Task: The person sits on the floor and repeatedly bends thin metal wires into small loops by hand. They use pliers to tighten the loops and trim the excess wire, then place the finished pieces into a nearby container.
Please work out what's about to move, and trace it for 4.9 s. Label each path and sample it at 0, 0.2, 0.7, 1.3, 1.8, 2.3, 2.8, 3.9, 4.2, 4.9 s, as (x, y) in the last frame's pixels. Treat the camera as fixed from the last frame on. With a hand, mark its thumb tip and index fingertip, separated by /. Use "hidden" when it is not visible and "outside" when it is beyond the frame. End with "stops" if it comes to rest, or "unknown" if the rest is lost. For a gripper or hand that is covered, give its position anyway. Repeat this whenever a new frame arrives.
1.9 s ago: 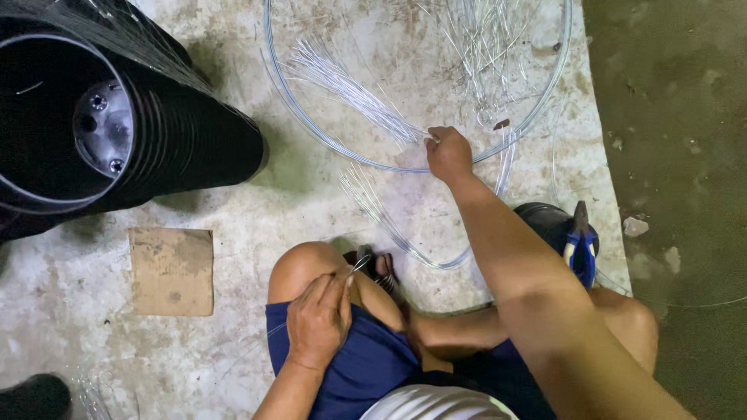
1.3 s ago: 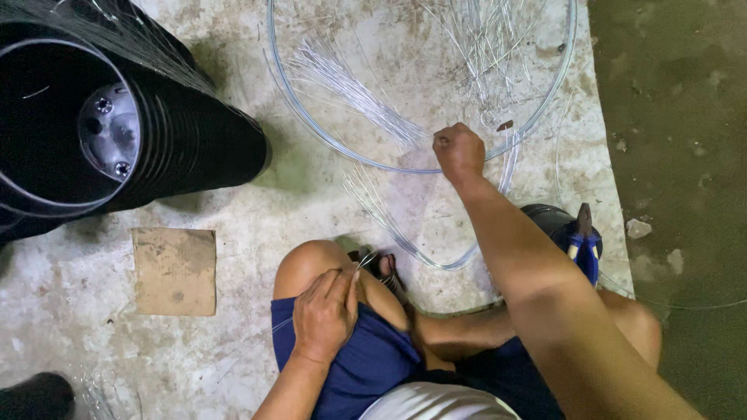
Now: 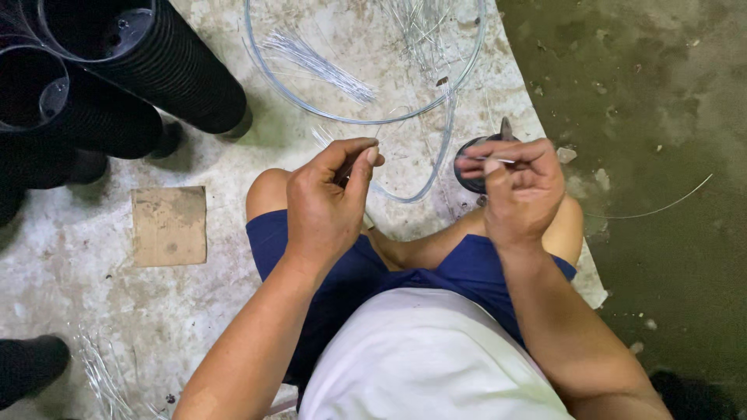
long thin wire strands with looped end: (348, 177) (366, 194) (380, 238) (382, 225) (390, 227) (391, 239) (395, 244) (390, 250) (396, 259) (399, 239)
short thin tie wire: (490, 160) (438, 187) (429, 180) (438, 182) (445, 197) (439, 215) (436, 225) (424, 241) (442, 250) (435, 229)
left hand: (372, 152)/(373, 140) (402, 171)/(402, 159) (414, 199)/(422, 184) (418, 205)/(418, 191) (413, 221)/(416, 209) (417, 230)/(418, 220) (421, 239)/(423, 226) (421, 238)/(419, 228) (424, 263)/(435, 249) (422, 236)/(423, 222)
right hand: (493, 158)/(503, 153) (449, 189)/(453, 180) (440, 181)/(430, 173) (446, 181)/(444, 182) (458, 207)/(449, 200) (452, 215)/(445, 211) (455, 221)/(453, 218) (437, 248)/(435, 240) (454, 237)/(450, 235) (446, 241)/(451, 233)

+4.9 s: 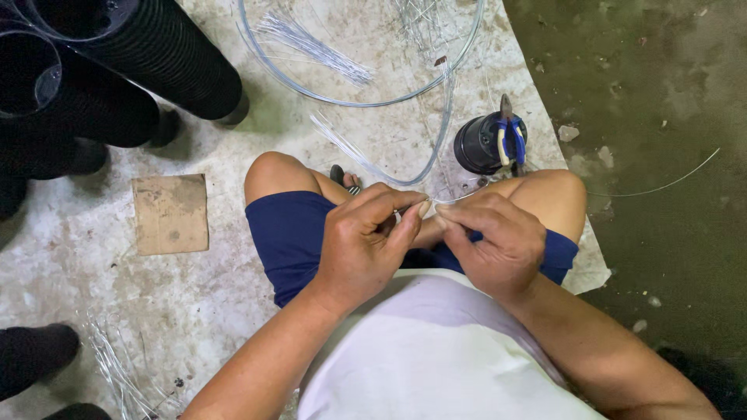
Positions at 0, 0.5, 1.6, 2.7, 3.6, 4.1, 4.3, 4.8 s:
long thin wire strands with looped end: (394, 215) (398, 235) (398, 217) (396, 221) (396, 227) (391, 235) stops
short thin tie wire: (432, 204) (449, 222) (436, 206) (433, 207) (436, 216) (436, 224) (443, 232) (450, 242)
left hand: (418, 211)/(419, 197) (432, 232)/(440, 219) (426, 208)/(425, 198) (424, 212)/(427, 202) (420, 225)/(424, 211) (430, 233)/(427, 224) (432, 243)/(433, 228) (432, 259)/(439, 243)
right hand: (443, 216)/(448, 207) (464, 215)/(458, 214) (446, 215)/(448, 208) (445, 214)/(438, 219) (455, 227)/(459, 205) (449, 230)/(449, 217) (450, 226)/(452, 232) (454, 233)/(461, 246)

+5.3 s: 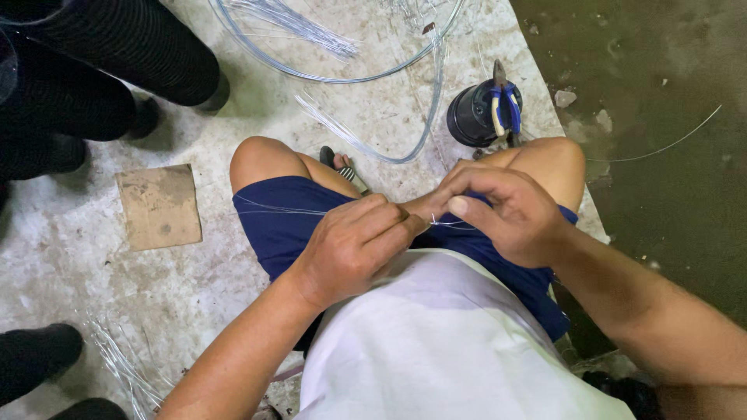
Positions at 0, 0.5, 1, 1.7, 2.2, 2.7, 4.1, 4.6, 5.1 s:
blue and cream handled pliers: (502, 98) (502, 98) (502, 98) (502, 98) (502, 98) (502, 98) (495, 97) (495, 104) (442, 199)
long thin wire strands with looped end: (368, 218) (365, 217) (367, 221) (366, 223) (368, 217) (448, 185) (497, 77) (481, 71) (487, 69)
short thin tie wire: (434, 220) (431, 218) (433, 228) (437, 238) (449, 246) (452, 184) (421, 159) (399, 159) (400, 154)
left hand: (408, 240)/(419, 222) (411, 237)/(420, 218) (411, 248)/(421, 231) (418, 255)/(417, 248) (430, 260)/(435, 252) (436, 193)/(441, 162) (407, 181)/(406, 158) (388, 179)/(387, 154) (382, 176)/(387, 150)
right hand: (455, 209)/(442, 211) (433, 227)/(442, 211) (440, 235)/(439, 221) (444, 243)/(445, 248) (456, 248)/(454, 259) (455, 180)/(455, 181) (476, 118)/(506, 94) (489, 114)/(502, 113) (447, 223)/(443, 210)

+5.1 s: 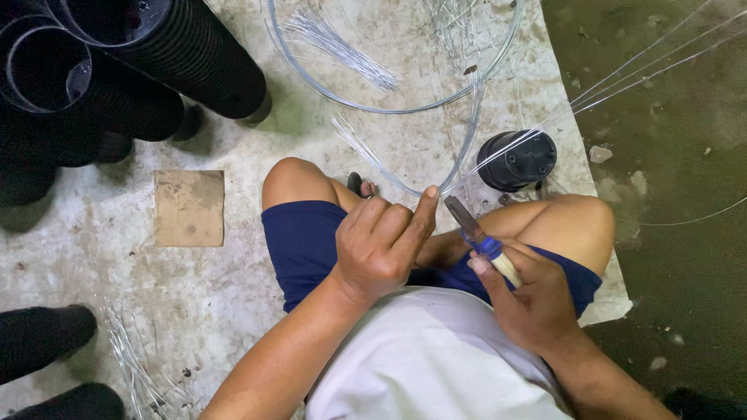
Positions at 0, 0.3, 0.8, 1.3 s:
long thin wire strands with looped end: (543, 126) (537, 126) (537, 130) (511, 116)
left hand: (423, 209)/(434, 187) (420, 215)/(432, 188) (423, 223)/(432, 198) (430, 222)/(429, 204)

